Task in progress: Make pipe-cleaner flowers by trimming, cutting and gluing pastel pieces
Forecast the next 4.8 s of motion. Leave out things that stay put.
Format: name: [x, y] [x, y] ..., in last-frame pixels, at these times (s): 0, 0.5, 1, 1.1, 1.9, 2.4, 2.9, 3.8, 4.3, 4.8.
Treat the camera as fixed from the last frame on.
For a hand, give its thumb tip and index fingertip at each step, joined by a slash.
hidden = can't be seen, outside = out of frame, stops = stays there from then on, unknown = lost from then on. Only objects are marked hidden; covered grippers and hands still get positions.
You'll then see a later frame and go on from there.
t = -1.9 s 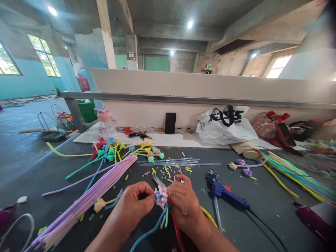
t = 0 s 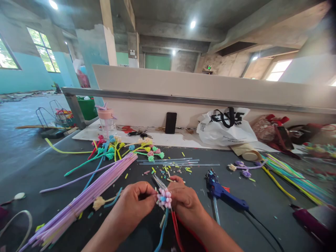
pink pipe-cleaner flower with blue stem: [164, 200] [164, 204] [159, 207] [160, 204] [163, 187] [166, 185] [169, 190] [164, 191] [164, 192] [166, 194]
left hand: [157, 196]/[157, 203] [161, 202]/[157, 209] [150, 204]/[151, 209] [153, 202]/[152, 207] [160, 193]/[159, 199] [160, 193]/[160, 196] [166, 192]/[161, 205] [165, 193]/[158, 202] stops
right hand: [168, 195]/[166, 209] [164, 203]/[166, 215] [162, 203]/[164, 215] [162, 201]/[164, 213] [165, 194]/[160, 203] [168, 190]/[165, 198] [175, 191]/[169, 194] [173, 191]/[167, 197] [173, 192]/[167, 199] [173, 192]/[165, 198]

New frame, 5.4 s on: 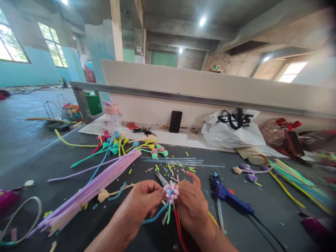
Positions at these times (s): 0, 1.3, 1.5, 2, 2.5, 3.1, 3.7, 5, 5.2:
pink pipe-cleaner flower with blue stem: [171, 193] [170, 187] [179, 180] [171, 191] [167, 183] [165, 185] [169, 187] [165, 172] [176, 161]
left hand: [165, 190]/[160, 200] [164, 194]/[167, 199] [160, 187]/[166, 179] [175, 197]/[178, 201] [172, 189]/[177, 185] [170, 189]/[173, 186] [172, 191]/[171, 200] [167, 176]/[166, 185] [178, 169]/[175, 176]
right hand: [177, 191]/[171, 198] [175, 191]/[173, 200] [177, 185]/[171, 195] [174, 198]/[173, 214] [168, 196]/[165, 208] [165, 194]/[168, 210] [175, 192]/[174, 187] [191, 179]/[190, 174] [198, 175]/[194, 172]

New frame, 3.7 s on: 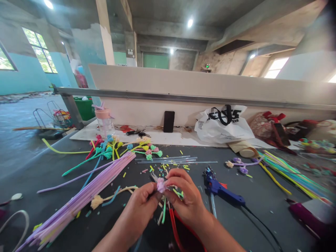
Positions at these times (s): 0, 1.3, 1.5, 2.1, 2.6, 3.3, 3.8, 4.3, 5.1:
pink pipe-cleaner flower with blue stem: [161, 185] [157, 171] [167, 159] [168, 169] [168, 164] [169, 174] [169, 175] [169, 175] [174, 167]
left hand: [164, 190]/[164, 199] [159, 175]/[158, 184] [169, 168]/[166, 175] [168, 175]/[169, 179] [167, 170]/[167, 176] [169, 180]/[172, 184] [169, 182]/[171, 189] [167, 179]/[164, 190] [173, 171]/[175, 169]
right hand: [167, 190]/[164, 185] [182, 176]/[181, 171] [188, 172]/[185, 169] [182, 180]/[177, 175] [178, 179]/[173, 165] [181, 180]/[179, 181] [178, 185]/[176, 183] [181, 183]/[179, 181] [185, 168]/[185, 164]

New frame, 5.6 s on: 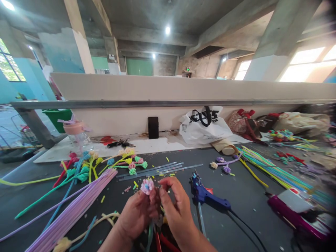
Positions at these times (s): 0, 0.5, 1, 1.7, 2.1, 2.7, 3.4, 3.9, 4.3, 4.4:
pink pipe-cleaner flower with blue stem: [148, 187] [147, 195] [150, 196] [150, 187] [150, 188] [148, 184] [158, 183] [147, 194] [147, 195] [145, 197]
left hand: [148, 189]/[151, 199] [147, 197]/[150, 191] unknown
right hand: [163, 190]/[160, 186] [157, 196]/[155, 198] [157, 193]/[155, 198] [164, 185]/[162, 188] [160, 188]/[159, 197] unknown

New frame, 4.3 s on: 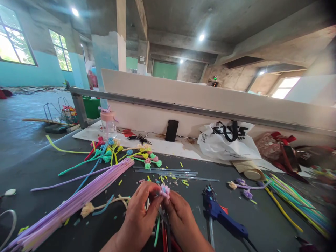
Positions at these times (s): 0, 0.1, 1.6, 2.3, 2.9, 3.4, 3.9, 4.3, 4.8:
pink pipe-cleaner flower with blue stem: [165, 192] [164, 193] [166, 195] [166, 195] [174, 202] [168, 205] [167, 200] [166, 197] [166, 195]
left hand: [159, 197]/[161, 194] [159, 197]/[162, 193] [159, 201]/[163, 201] [161, 199]/[161, 207] [160, 204]/[165, 202] [159, 206]/[169, 194] [157, 196]/[164, 191] [156, 196]/[159, 200] [155, 193]/[160, 193]
right hand: [163, 198]/[156, 200] [163, 199]/[155, 198] [168, 204]/[160, 200] [169, 202]/[163, 205] [174, 205]/[167, 202] [171, 209]/[163, 208] [171, 207]/[162, 222] [170, 205]/[161, 216] [171, 199]/[163, 213]

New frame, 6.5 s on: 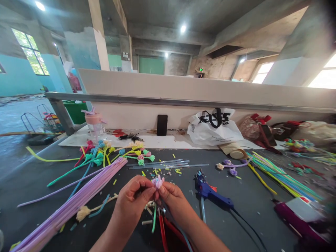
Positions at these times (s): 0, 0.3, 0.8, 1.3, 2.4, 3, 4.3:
pink pipe-cleaner flower with blue stem: [158, 183] [158, 184] [158, 183] [159, 187] [166, 186] [149, 186] [154, 180]
left hand: [154, 188]/[154, 193] [152, 188]/[153, 198] [152, 187]/[152, 195] [152, 189]/[155, 196] [151, 187]/[155, 181] [152, 195]/[157, 194] [153, 184]/[154, 191]
right hand: [160, 186]/[158, 201] [160, 188]/[157, 201] [160, 187]/[158, 201] [162, 191]/[159, 206] [168, 191]/[164, 207] [159, 215]/[154, 224] [185, 246]/[176, 221]

